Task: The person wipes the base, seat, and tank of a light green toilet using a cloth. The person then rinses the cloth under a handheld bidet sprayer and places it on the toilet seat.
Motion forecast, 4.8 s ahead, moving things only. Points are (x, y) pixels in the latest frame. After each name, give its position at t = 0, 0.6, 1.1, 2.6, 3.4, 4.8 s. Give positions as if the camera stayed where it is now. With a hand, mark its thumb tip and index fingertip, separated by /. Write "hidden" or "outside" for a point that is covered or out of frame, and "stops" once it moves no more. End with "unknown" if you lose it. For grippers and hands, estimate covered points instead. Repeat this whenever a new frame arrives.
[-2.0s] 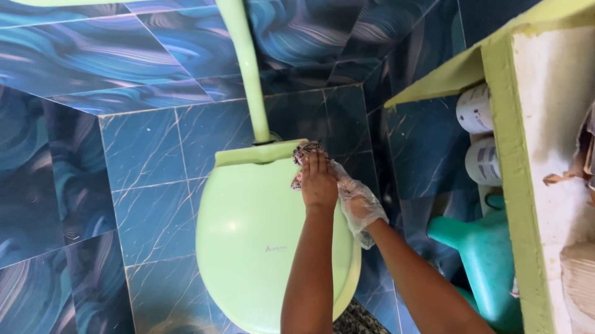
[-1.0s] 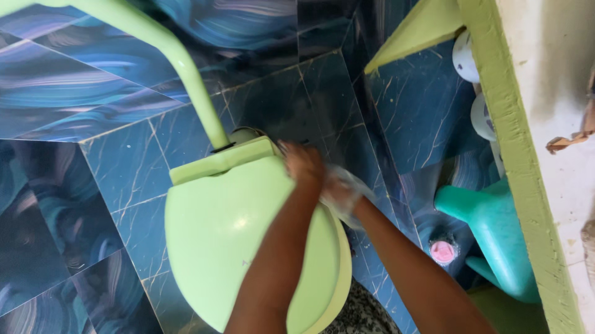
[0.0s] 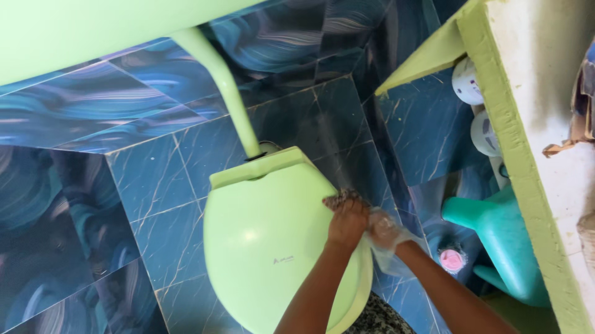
patterned cloth: (344, 199) (252, 211) (260, 256) (236, 283) (288, 324) (269, 263)
left hand: (361, 212)/(363, 202) (228, 220)/(226, 202) (253, 269)/(254, 257) (230, 308)/(222, 292) outside (279, 275)/(233, 247)
right hand: (356, 219)/(357, 209) (273, 211)/(262, 195) (272, 280)/(259, 258) (244, 310)/(222, 293) outside (274, 259)/(257, 248)

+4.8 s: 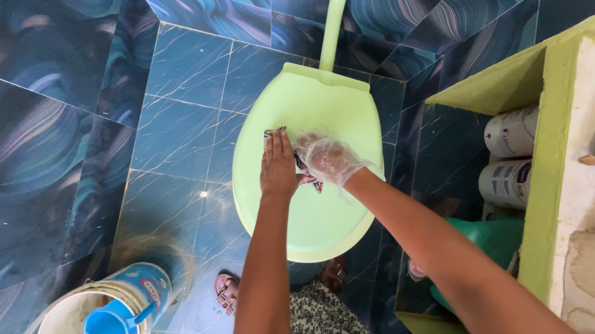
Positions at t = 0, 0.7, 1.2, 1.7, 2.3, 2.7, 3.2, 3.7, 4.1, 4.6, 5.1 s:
patterned cloth: (301, 161) (312, 227) (317, 241) (360, 195) (299, 83) (304, 141) (328, 232) (355, 161) (365, 121) (363, 195) (307, 247)
left hand: (303, 177)/(281, 133) (308, 249)/(304, 234) (314, 261)/(311, 250) (352, 199)/(351, 193) (280, 104)/(288, 86) (284, 162)/(290, 151) (311, 261)/(313, 241) (339, 172)/(340, 164) (354, 123)/(356, 119) (347, 201)/(354, 190) (287, 249)/(298, 235)
right hand: (309, 160)/(299, 145) (325, 253)/(317, 228) (332, 266)/(323, 245) (379, 203)/(373, 178) (299, 95)/(290, 75) (305, 152)/(297, 138) (327, 250)/(318, 236) (354, 174)/(353, 157) (372, 138)/(366, 120) (364, 217)/(366, 190) (299, 266)/(301, 244)

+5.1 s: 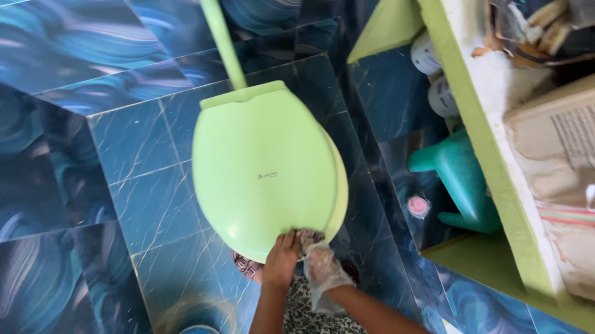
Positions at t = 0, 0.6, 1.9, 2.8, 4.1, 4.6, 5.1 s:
patterned cloth: (309, 239) (193, 131) (309, 263) (268, 166) (324, 196) (323, 114) (340, 168)
left hand: (293, 250)/(296, 233) (190, 148)/(180, 123) (344, 264)/(342, 257) (262, 167)/(254, 148) (318, 211)/(320, 195) (313, 133)/(310, 117) (332, 181)/(332, 165)
right hand: (310, 259)/(303, 240) (207, 143)/(196, 132) (335, 247)/(316, 244) (284, 159)/(265, 143) (334, 207)/(327, 198) (326, 129)/(315, 113) (347, 189)/(338, 167)

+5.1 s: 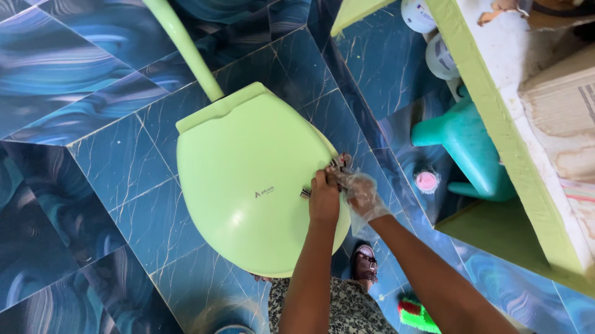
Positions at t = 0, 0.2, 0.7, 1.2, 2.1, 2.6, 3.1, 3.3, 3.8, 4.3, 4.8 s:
patterned cloth: (336, 171) (341, 196) (318, 262) (232, 220) (264, 213) (305, 255) (247, 164) (202, 138) (213, 227) (299, 276) (383, 228)
left hand: (330, 186)/(327, 169) (335, 210)/(334, 193) (302, 274)/(310, 265) (217, 230)/(220, 218) (262, 237)/(263, 229) (302, 276)/(301, 267) (238, 183)/(238, 171) (198, 160)/(196, 147) (221, 247)/(211, 246) (305, 290)/(299, 286) (367, 247)/(364, 230)
right hand: (347, 191)/(333, 172) (349, 215)/(341, 200) (315, 289)/(312, 275) (243, 228)/(236, 213) (279, 225)/(257, 211) (321, 268)/(298, 253) (259, 170)/(247, 154) (209, 137)/(198, 125) (211, 244)/(196, 231) (301, 297)/(293, 290) (403, 226)/(393, 219)

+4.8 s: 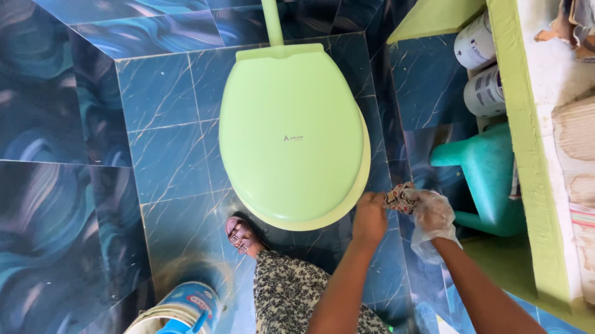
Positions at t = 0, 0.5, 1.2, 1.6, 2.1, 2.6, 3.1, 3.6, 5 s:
patterned cloth: (401, 198) (364, 165) (333, 186) (362, 95) (367, 107) (365, 183) (310, 208) (240, 95) (332, 212)
left hand: (381, 209)/(383, 194) (336, 174)/(348, 151) (315, 212)/(317, 194) (354, 110)/(354, 103) (363, 125)/(366, 117) (354, 200)/(358, 192) (288, 222)/(296, 214) (227, 84)/(235, 66) (324, 231)/(324, 218)
right hand: (420, 202)/(412, 194) (367, 184)/(353, 162) (336, 207)/(321, 191) (363, 109)/(358, 100) (378, 131)/(367, 116) (356, 213)/(356, 198) (293, 241)/(297, 218) (257, 93)/(249, 81) (346, 222)/(331, 210)

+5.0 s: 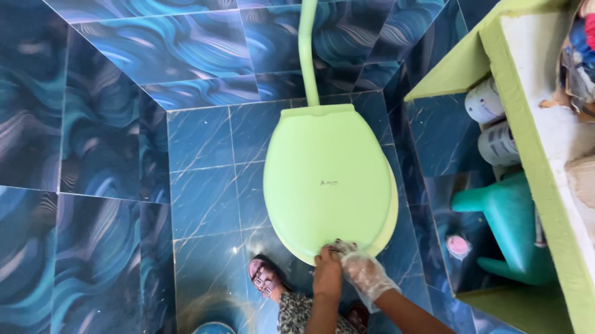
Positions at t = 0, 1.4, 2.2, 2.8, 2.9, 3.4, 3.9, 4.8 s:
patterned cloth: (340, 249) outside outside outside outside outside outside outside
left hand: (333, 266)/(332, 253) outside outside outside outside outside outside outside
right hand: (353, 258)/(340, 246) outside outside outside outside outside outside outside

